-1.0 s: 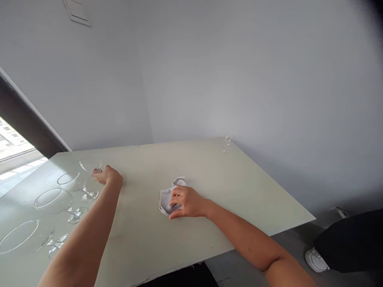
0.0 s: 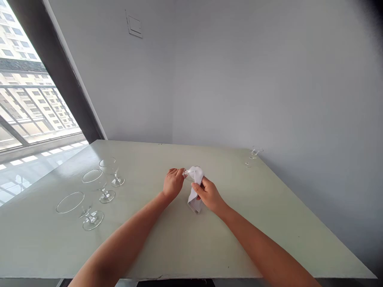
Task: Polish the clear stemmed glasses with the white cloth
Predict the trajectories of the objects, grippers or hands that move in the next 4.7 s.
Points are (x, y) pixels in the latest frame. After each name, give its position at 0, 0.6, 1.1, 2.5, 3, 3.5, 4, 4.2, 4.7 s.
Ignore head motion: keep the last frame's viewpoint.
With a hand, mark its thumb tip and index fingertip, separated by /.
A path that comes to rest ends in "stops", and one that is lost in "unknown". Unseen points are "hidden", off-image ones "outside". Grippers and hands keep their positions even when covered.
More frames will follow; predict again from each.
white cloth: (195, 187) (206, 201) hidden (214, 208) (208, 182) (208, 185) (197, 203) stops
clear stemmed glass: (188, 173) (200, 192) (208, 214) (202, 210) (200, 192) (207, 170) (200, 159) (219, 161) (244, 156)
left hand: (183, 174)/(186, 174) (195, 192)/(194, 195) (204, 211)/(195, 211) (195, 210)/(192, 217) (194, 197)/(192, 202) (202, 177)/(202, 178) (198, 165)/(197, 166) (214, 167)/(212, 165) (182, 182)/(182, 177)
right hand: (194, 184)/(193, 186) (206, 203)/(208, 204) unknown

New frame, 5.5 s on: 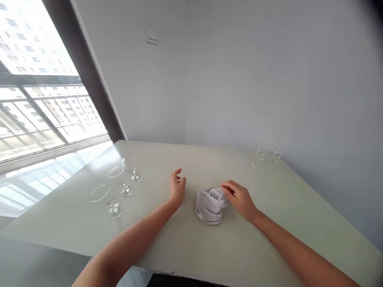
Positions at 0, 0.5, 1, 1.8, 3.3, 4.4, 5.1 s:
white cloth: (210, 206) (210, 203) (212, 198) (226, 187) (215, 201) (212, 202) (209, 206)
clear stemmed glass: (133, 169) (133, 169) (158, 171) (204, 175) (210, 195) (212, 195) (206, 202)
left hand: (183, 178)/(182, 172) (147, 173)/(135, 171) unknown
right hand: (226, 189)/(221, 187) (206, 213)/(205, 212) (208, 209)/(210, 212) (229, 176)/(227, 180) (217, 206)/(211, 202) (212, 210)/(210, 211) (210, 215)/(209, 216)

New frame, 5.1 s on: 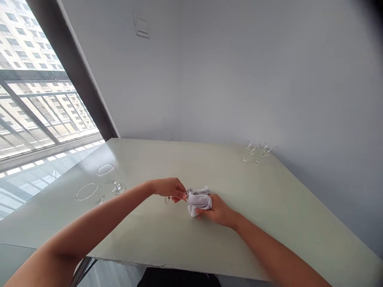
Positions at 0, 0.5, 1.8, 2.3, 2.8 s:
white cloth: (199, 202) hidden (193, 185) (204, 175) (194, 181)
clear stemmed glass: (191, 196) (193, 190) (191, 171) (174, 166) (172, 162)
left hand: (188, 198)/(181, 201) (188, 194)/(183, 201) (196, 177)/(191, 166) (183, 167)/(173, 160) (181, 161)/(172, 157)

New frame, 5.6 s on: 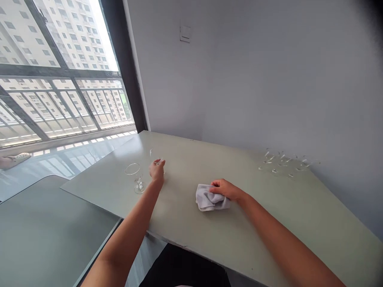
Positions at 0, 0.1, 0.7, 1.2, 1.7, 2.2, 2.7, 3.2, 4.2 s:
white cloth: (211, 198) (217, 195) (231, 174) (217, 187) (221, 194) (224, 191) (229, 193) (228, 191) (228, 190)
clear stemmed glass: hidden (167, 158) (215, 167) (219, 175) (222, 178) (227, 177) (225, 178) (227, 176) (227, 175)
right hand: (209, 189)/(210, 190) (218, 181)/(217, 184) (235, 171)/(235, 165) (221, 185)/(218, 176) (223, 182)/(220, 182) (227, 184)/(221, 181) (231, 186)/(224, 182) (231, 184)/(225, 180) (232, 184)/(227, 180)

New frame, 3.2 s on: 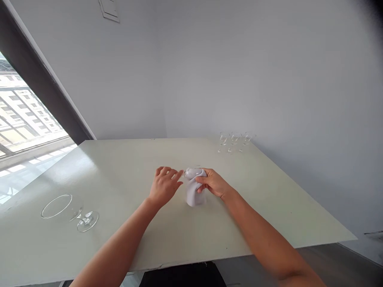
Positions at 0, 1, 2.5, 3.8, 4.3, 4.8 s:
white cloth: (194, 187) (194, 186) (212, 165) (186, 184) (184, 197) (189, 176)
clear stemmed glass: (189, 173) (189, 172) (187, 179) hidden (181, 178) (170, 173)
left hand: (182, 181)/(183, 176) (180, 180)/(182, 176) (184, 181)/(178, 192) unknown
right hand: (196, 180)/(190, 176) (196, 179)/(192, 175) (212, 170)/(205, 164) (185, 180)/(179, 181) (186, 185)/(179, 188) (185, 191)/(180, 183)

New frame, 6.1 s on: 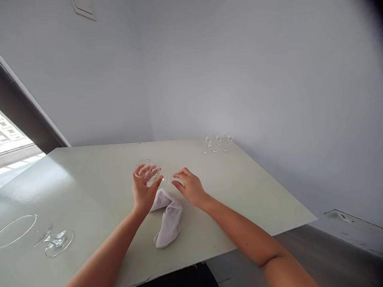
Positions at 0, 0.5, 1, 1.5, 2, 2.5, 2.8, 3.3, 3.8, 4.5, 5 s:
white cloth: (168, 218) (168, 218) (168, 218) (168, 218) (173, 216) (179, 204) (185, 190) (181, 198) (175, 200) (177, 205) (178, 204)
clear stemmed glass: (151, 173) (191, 152) (196, 146) stops
clear stemmed glass: (33, 235) (33, 235) (33, 235) (33, 235) (33, 235) (36, 237) (114, 196) (167, 178) (168, 181) (168, 193) (170, 193)
left hand: (162, 177)/(146, 167) (170, 182)/(164, 171) (167, 184)/(165, 175) (164, 183)/(163, 174) (63, 248)/(39, 261) (62, 229)/(54, 225) (118, 201)/(120, 198) (161, 183)/(162, 182) (161, 185)/(166, 180) (165, 197)/(171, 193) (167, 197)/(164, 200)
right hand: (171, 184)/(169, 181) (187, 157)/(185, 156) (194, 149)/(195, 148) (173, 192)/(176, 194) (174, 192)/(175, 192) (181, 181)/(180, 183) (192, 172)/(191, 172) (181, 181)/(178, 185) (178, 191)/(172, 184) (178, 202)/(174, 198) (179, 202)/(175, 196)

